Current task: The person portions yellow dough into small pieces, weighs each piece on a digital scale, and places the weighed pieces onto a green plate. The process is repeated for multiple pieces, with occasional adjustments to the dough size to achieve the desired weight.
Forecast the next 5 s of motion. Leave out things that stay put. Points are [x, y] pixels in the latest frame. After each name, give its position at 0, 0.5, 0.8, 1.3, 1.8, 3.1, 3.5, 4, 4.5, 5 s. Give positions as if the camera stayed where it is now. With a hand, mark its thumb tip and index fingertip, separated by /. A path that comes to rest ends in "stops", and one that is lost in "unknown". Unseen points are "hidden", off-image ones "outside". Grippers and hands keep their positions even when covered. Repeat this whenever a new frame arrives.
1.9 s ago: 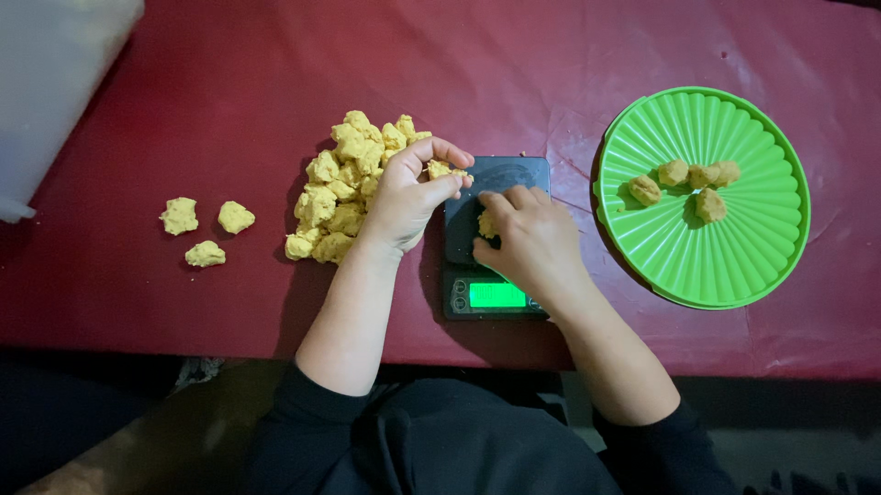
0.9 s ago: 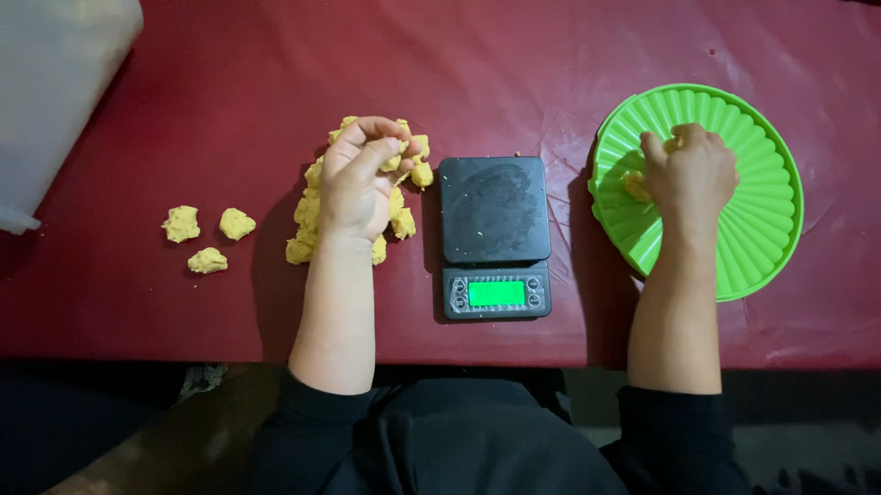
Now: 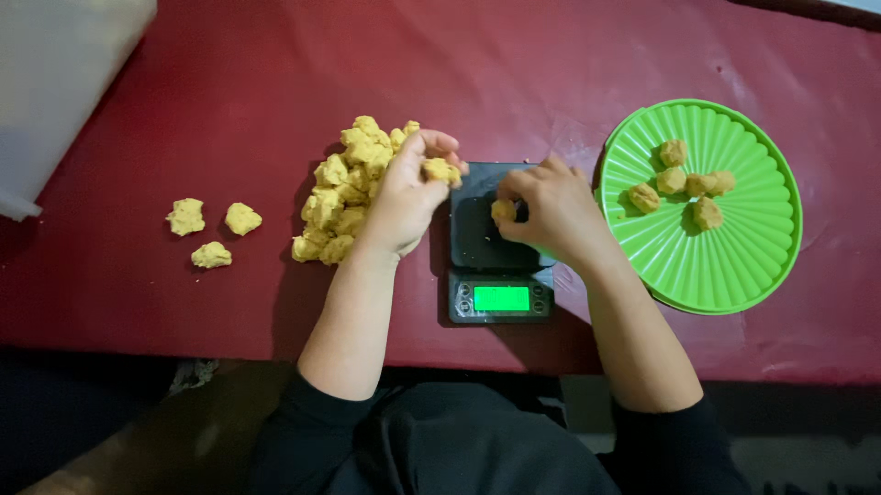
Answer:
small yellow dough scrap: [440, 170] [491, 199] [501, 202] [474, 176] [487, 192] [481, 183] [493, 193] [508, 206] [483, 186] [482, 183]
left hand: [447, 188]/[453, 146] [510, 216]/[497, 189] [510, 218]/[504, 188] [486, 180]/[474, 161] [503, 202]/[486, 178] [492, 184]/[486, 166] [496, 192]/[489, 181] [511, 212]/[505, 194] [492, 190]/[482, 174] [491, 189]/[482, 172]
right hand: [499, 218]/[506, 198] [505, 219]/[488, 201] [508, 221]/[498, 209] [509, 222]/[509, 197] [506, 223]/[507, 191] [524, 211]/[516, 197] [521, 212]/[525, 192] [511, 212]/[511, 204] [510, 216]/[506, 195] [523, 206]/[526, 193]

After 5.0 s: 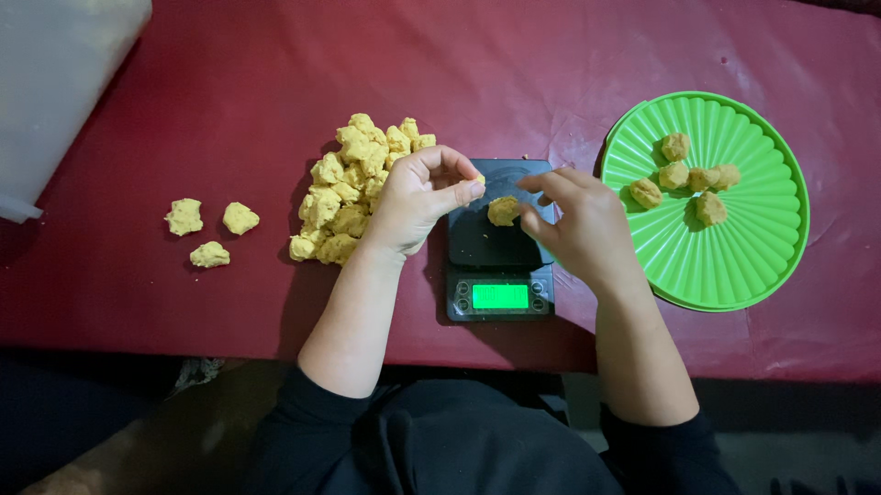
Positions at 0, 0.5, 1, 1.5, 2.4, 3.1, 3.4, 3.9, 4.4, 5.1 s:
small yellow dough scrap: [478, 180] [477, 181] [476, 178] [434, 154] [393, 133] [445, 154] [451, 157] [456, 161] [478, 180] [508, 207]
yellow dough piece: [504, 210] [496, 211] [545, 203] [593, 213] [684, 230] stops
yellow dough piece: [424, 142] [424, 142] hidden hidden [432, 133] [511, 214] [516, 214] [501, 237] stops
yellow dough piece: [409, 128] [409, 128] [409, 128] [409, 128] [425, 121] [528, 204] [536, 206] [543, 205] [526, 199] [548, 208]
left hand: [487, 187]/[477, 170] [485, 187]/[476, 169] [483, 185]/[474, 167] [440, 161]/[425, 148] [399, 140]/[384, 119] [450, 160]/[444, 141] [457, 160]/[450, 143] [462, 163]/[457, 146] [503, 200]/[496, 186] [502, 214]/[498, 195]
right hand: [519, 204]/[522, 190] [485, 227]/[504, 207] [540, 190]/[536, 187] [695, 176]/[684, 186] [435, 154]/[432, 112] [527, 228]/[507, 193] [538, 225]/[513, 193] [544, 228]/[528, 191] [494, 216]/[496, 175] [516, 216]/[519, 201]

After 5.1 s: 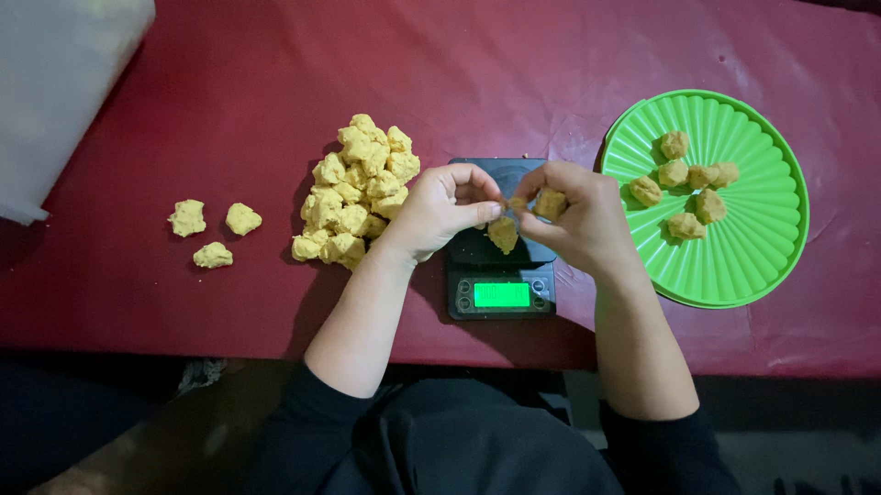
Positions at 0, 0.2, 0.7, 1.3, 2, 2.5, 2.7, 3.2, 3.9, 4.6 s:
yellow dough piece: [502, 234] [502, 234] [502, 234] [502, 234] [502, 234] [502, 234] [502, 234] [502, 234] [504, 228] [628, 169]
yellow dough piece: [549, 203] [552, 218] [539, 192] [441, 177] [477, 187] [485, 210] [464, 187] stops
left hand: [503, 212]/[499, 192] [500, 221]/[501, 213] [509, 179]/[510, 172] [428, 128]/[466, 152] [479, 195]/[494, 166] [485, 219]/[504, 172] [469, 191]/[476, 154] [467, 189]/[474, 151] stops
right hand: [517, 213]/[520, 198] [520, 223]/[524, 211] [529, 210]/[522, 171] [498, 261]/[491, 208] [505, 211]/[501, 178] [511, 205]/[499, 197] [517, 213]/[510, 203] [522, 208]/[513, 204] [505, 239]/[492, 223] [626, 173]/[621, 154]

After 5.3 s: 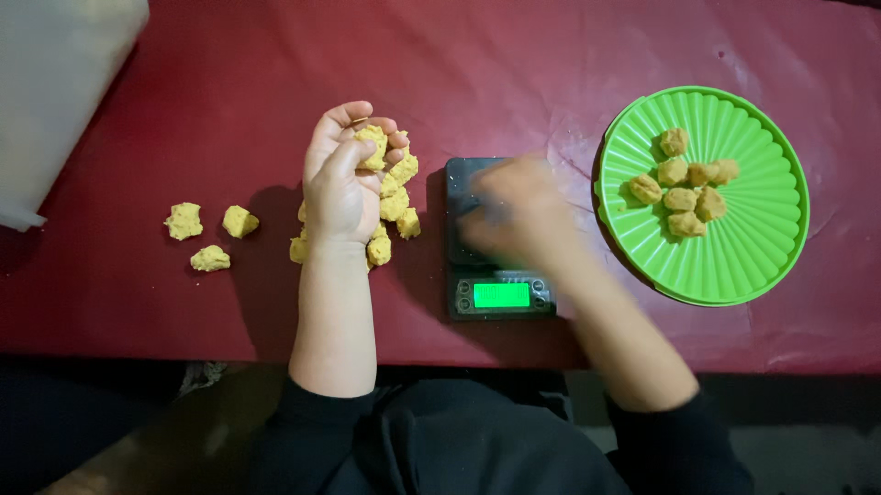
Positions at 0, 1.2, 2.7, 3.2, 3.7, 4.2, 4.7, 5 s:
yellow dough piece: [369, 146] [485, 196] [489, 203] [485, 194] [476, 184] stops
yellow dough piece: [407, 223] [407, 223] [407, 223] [407, 223] [407, 223] [540, 186] [632, 159] [691, 141]
left hand: [371, 144]/[364, 110] [496, 203]/[489, 168] [502, 215]/[495, 185] [499, 204]/[489, 172] [485, 190]/[483, 166] [482, 184]/[481, 159] [485, 187]/[483, 162] [485, 189]/[484, 167]
right hand: [483, 205]/[491, 210] [494, 212]/[482, 187] [503, 212]/[490, 206] [516, 203]/[520, 183] [506, 231]/[493, 188] [533, 197]/[524, 180] [556, 158]/[557, 207] [677, 139]/[692, 122]

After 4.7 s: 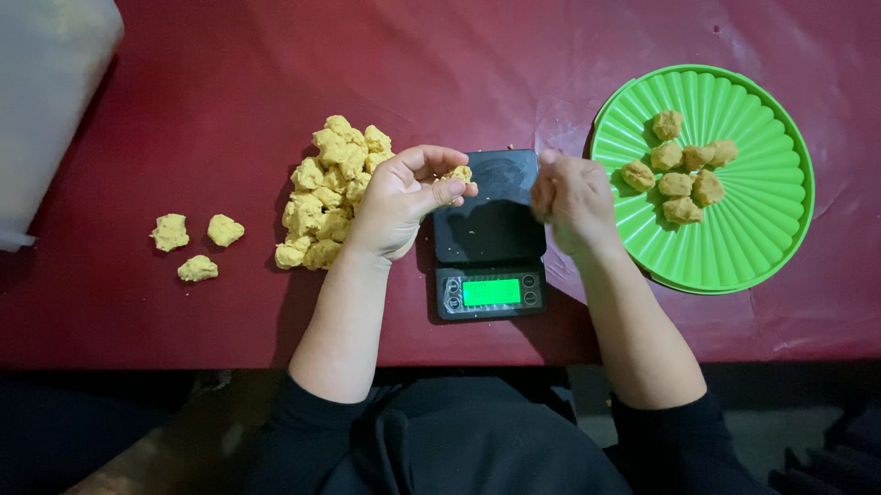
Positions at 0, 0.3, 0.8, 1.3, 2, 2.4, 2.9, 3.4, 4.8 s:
yellow dough piece: [458, 176] [459, 178] [424, 157] [380, 143] [439, 167] [455, 187] [476, 213] [460, 198] [476, 210]
yellow dough piece: [623, 145] [683, 124] [679, 140] stops
left hand: [467, 183]/[465, 158] [467, 186]/[465, 164] [427, 165]/[422, 143] [381, 149]/[374, 123] [444, 175]/[439, 149] [491, 222]/[480, 196] [495, 227]/[486, 201] [481, 208]/[470, 184] [492, 217]/[488, 185]
right hand: [542, 150]/[545, 200] [669, 123]/[685, 104] [517, 141]/[509, 105] [384, 200]/[378, 160] [491, 231]/[498, 202] [487, 222]/[471, 208] [497, 217]/[483, 215] [505, 210]/[495, 205] [503, 213]/[503, 204]

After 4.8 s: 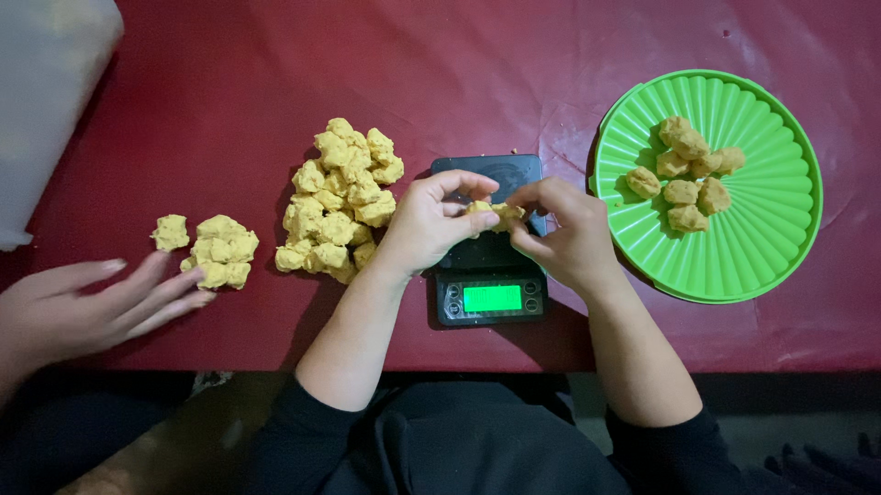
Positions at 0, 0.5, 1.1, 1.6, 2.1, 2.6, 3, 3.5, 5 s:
yellow dough piece: [480, 212] [480, 218] [468, 197] [474, 213] [481, 218] [473, 210] [478, 214] [465, 197] [455, 197]
left hand: [497, 219]/[493, 187] [501, 228]/[500, 208] [479, 201]/[481, 181] [496, 220]/[497, 199] [499, 228]/[498, 208] [493, 217]/[494, 196] [498, 222]/[496, 202] [476, 198]/[472, 185] [478, 201]/[467, 184]
right hand: [507, 216]/[507, 207] [497, 225]/[499, 222] [518, 214]/[506, 213] [513, 221]/[498, 209] [499, 222]/[495, 221] [510, 214]/[506, 214] [501, 217]/[494, 218] [518, 201]/[520, 201] [514, 211]/[511, 203]

